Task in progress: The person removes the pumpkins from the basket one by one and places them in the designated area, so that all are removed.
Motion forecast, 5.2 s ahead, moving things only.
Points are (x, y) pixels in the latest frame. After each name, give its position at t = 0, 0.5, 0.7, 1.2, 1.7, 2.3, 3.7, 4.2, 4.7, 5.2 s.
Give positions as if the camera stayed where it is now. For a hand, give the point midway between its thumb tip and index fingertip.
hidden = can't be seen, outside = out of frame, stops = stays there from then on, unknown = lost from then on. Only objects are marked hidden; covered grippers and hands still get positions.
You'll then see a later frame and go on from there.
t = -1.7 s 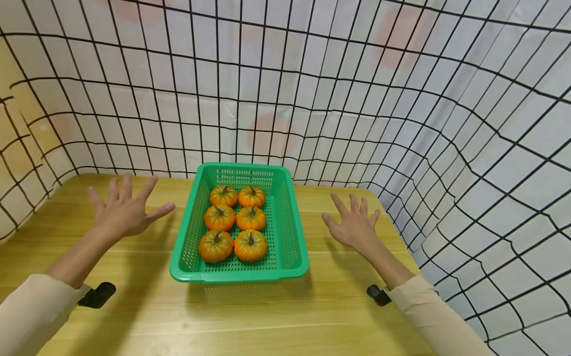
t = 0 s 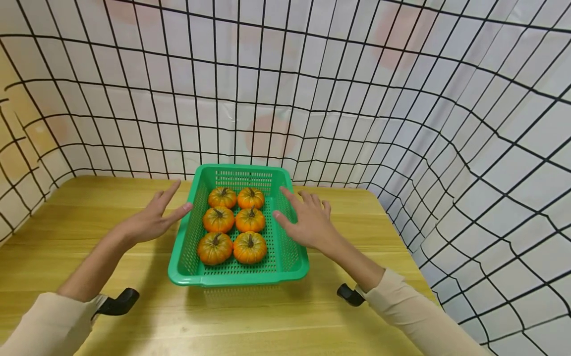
left hand: (190, 192) (195, 195) (195, 197) (195, 203) (194, 206) stops
right hand: (282, 199) (264, 207) (260, 211) (253, 225) (250, 233) (249, 235) (247, 240) stops

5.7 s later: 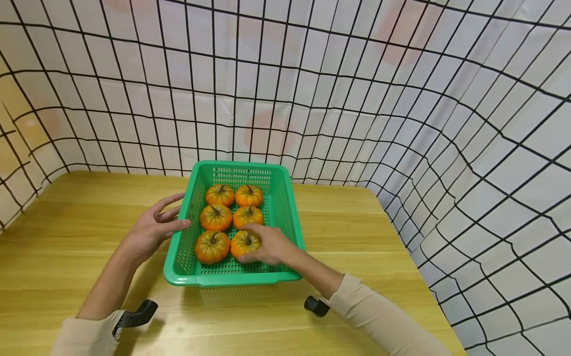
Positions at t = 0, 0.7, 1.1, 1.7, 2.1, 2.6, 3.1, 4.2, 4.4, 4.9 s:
small orange pumpkin: (246, 246) (247, 243) (248, 242) (250, 236) (256, 223) (270, 208) (288, 199) (312, 194) stops

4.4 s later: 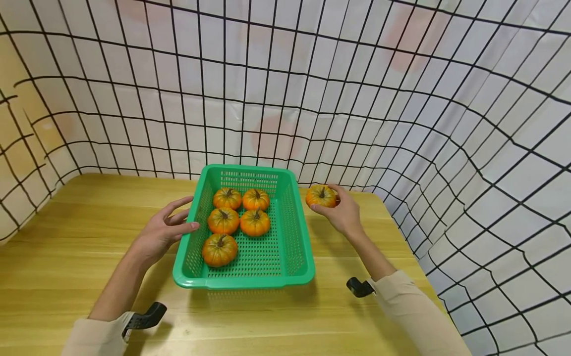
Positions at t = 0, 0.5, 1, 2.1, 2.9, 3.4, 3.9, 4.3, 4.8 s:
small orange pumpkin: (321, 198) (321, 201) (320, 206) stops

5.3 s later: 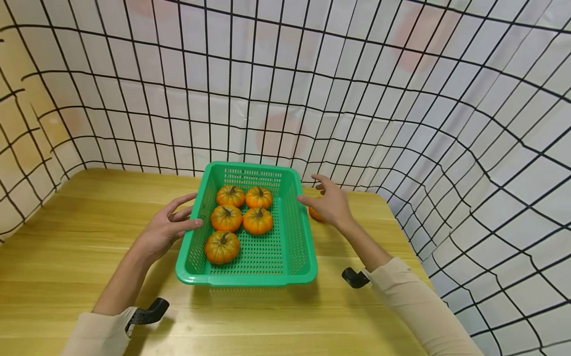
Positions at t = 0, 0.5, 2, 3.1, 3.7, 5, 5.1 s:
right hand: (310, 186) (295, 190) (231, 188) (223, 228) (225, 236) (222, 244) unknown

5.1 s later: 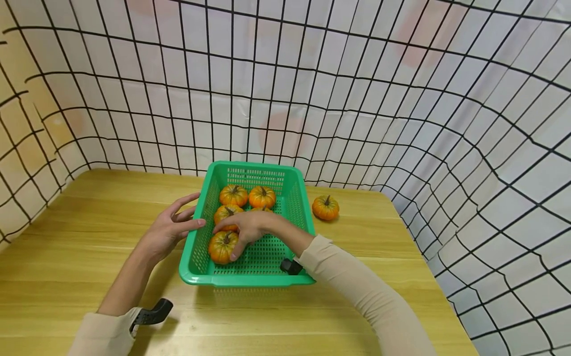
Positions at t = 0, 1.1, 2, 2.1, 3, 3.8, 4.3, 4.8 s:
small orange pumpkin: (225, 247) (226, 245) (233, 235) (235, 233) (255, 215) (274, 202) (293, 196) (308, 195)

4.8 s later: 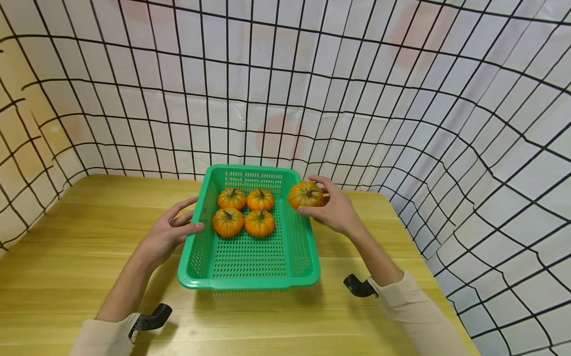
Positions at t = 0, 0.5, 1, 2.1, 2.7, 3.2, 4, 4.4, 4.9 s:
small orange pumpkin: (305, 197) (324, 202) (342, 203) (354, 207) (352, 211) stops
right hand: (308, 193) (327, 198) (344, 199) (358, 203) (356, 207) stops

